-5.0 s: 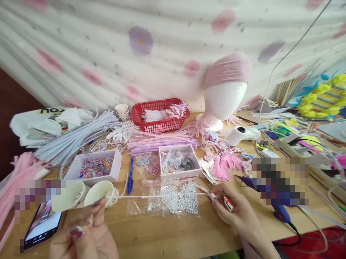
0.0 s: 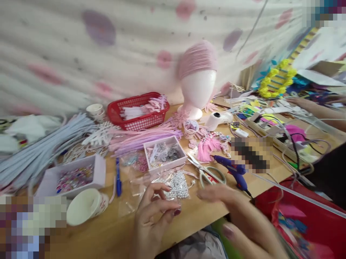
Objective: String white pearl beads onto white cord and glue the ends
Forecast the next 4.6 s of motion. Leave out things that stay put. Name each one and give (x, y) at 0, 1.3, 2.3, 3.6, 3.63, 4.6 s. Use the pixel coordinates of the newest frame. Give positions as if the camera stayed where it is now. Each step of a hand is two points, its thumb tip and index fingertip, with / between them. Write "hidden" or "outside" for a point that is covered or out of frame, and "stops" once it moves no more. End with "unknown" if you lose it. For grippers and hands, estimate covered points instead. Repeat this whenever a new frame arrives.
thin white cord: (187, 189) (165, 199) (166, 202) (169, 198) (169, 198) (158, 192)

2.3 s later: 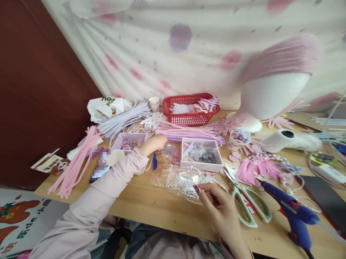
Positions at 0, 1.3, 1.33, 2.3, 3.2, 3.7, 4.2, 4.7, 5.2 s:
thin white cord: (190, 194) (196, 191) (196, 190) (188, 179) (183, 185) (181, 198) (186, 194) (185, 195) (185, 197)
small pearl bead: hidden hidden hidden (179, 170) (178, 178) (178, 193) (183, 193) hidden hidden
right hand: (199, 189)/(195, 193) (197, 183)/(193, 187) (197, 183)/(192, 187) (186, 178)/(179, 176) (183, 185)/(177, 183) (186, 199)/(177, 194) (190, 198)/(179, 193) stops

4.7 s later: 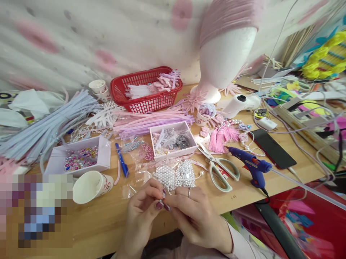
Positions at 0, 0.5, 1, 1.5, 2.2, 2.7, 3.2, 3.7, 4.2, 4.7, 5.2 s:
thin white cord: (165, 204) (166, 206) (165, 209) (164, 205) (165, 203) (162, 202) (159, 199) (159, 199) (159, 198) (161, 195) (160, 199)
small pearl bead: hidden hidden hidden (157, 200) (156, 200) (153, 197) (151, 195) (152, 195) stops
left hand: (162, 200)/(161, 202) (160, 202)/(159, 201) (159, 205)/(158, 204) (157, 198)/(160, 197) (155, 198)/(158, 197) (152, 196)/(152, 195) (151, 195)/(150, 195) (152, 195)/(150, 196) (152, 195)/(152, 195) (149, 191)/(150, 189) (150, 191)/(151, 191)
right hand: (172, 204)/(160, 206) (170, 205)/(158, 206) (168, 208)/(157, 211) (166, 203)/(161, 211) (164, 202)/(158, 209) (162, 201)/(153, 206) (160, 199)/(150, 203) (163, 198)/(152, 203) (162, 197)/(152, 203) (160, 197)/(151, 199) (161, 196)/(152, 202)

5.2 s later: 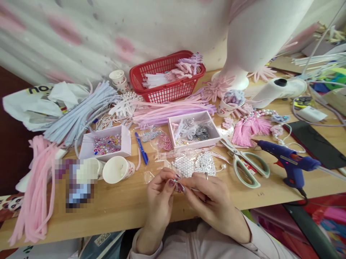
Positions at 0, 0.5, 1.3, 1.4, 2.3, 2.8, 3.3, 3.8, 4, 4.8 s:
small pearl bead: (176, 181) (175, 179) (176, 180) (176, 180) (176, 182) (176, 183) (177, 187) (178, 186) (178, 186) hidden
left hand: (175, 179)/(174, 179) (175, 178)/(174, 179) (176, 179)/(175, 181) (177, 179)/(174, 181) (178, 180)/(176, 181) (173, 182)/(175, 181) (175, 186)/(177, 185) (178, 186)/(180, 187) (177, 185)/(179, 182) (179, 182)/(180, 182)
right hand: (186, 185)/(177, 189) (185, 185)/(176, 189) (185, 185)/(177, 189) (185, 186)/(177, 190) (185, 186)/(179, 191) (184, 187)/(178, 190) (188, 192)/(179, 196) (189, 193)/(180, 197) (188, 191)/(178, 194) (188, 187)/(179, 193)

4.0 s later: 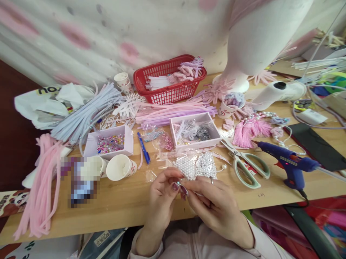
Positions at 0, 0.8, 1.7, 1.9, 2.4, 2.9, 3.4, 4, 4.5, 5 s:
thin white cord: (187, 189) (187, 186) (187, 188) (187, 188) (189, 190) (184, 185) (184, 184) (192, 185) (188, 177) (191, 193)
left hand: (178, 181)/(180, 179) (180, 179)/(181, 180) (181, 179)/(178, 180) (179, 180)/(178, 182) (182, 183)/(181, 184) (178, 177)/(176, 177) (178, 176)/(177, 177) (176, 174)/(178, 178) (181, 171)/(185, 173) (187, 186)/(189, 195)
right hand: (188, 188)/(179, 191) (188, 185)/(180, 189) (188, 185)/(180, 187) (188, 186)/(180, 186) (190, 189)/(182, 192) (188, 185)/(179, 183) (188, 184)/(180, 182) (192, 185)/(183, 187) (195, 180)/(189, 182) (200, 202)/(192, 207)

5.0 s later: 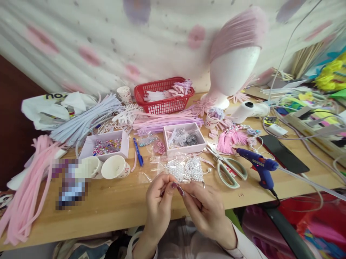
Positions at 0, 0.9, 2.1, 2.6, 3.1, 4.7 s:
thin white cord: (178, 186) (181, 195) (176, 196) (202, 191) (205, 194) (202, 192)
left hand: (174, 179)/(176, 189) (168, 186)/(171, 200) (150, 184)/(149, 201) (198, 196)/(202, 190) (196, 190)/(192, 207) (198, 193)/(198, 198)
right hand: (185, 193)/(178, 197) (191, 200)/(185, 202) (208, 180)/(206, 178) (201, 187)/(202, 188) (212, 190)/(212, 196) unknown

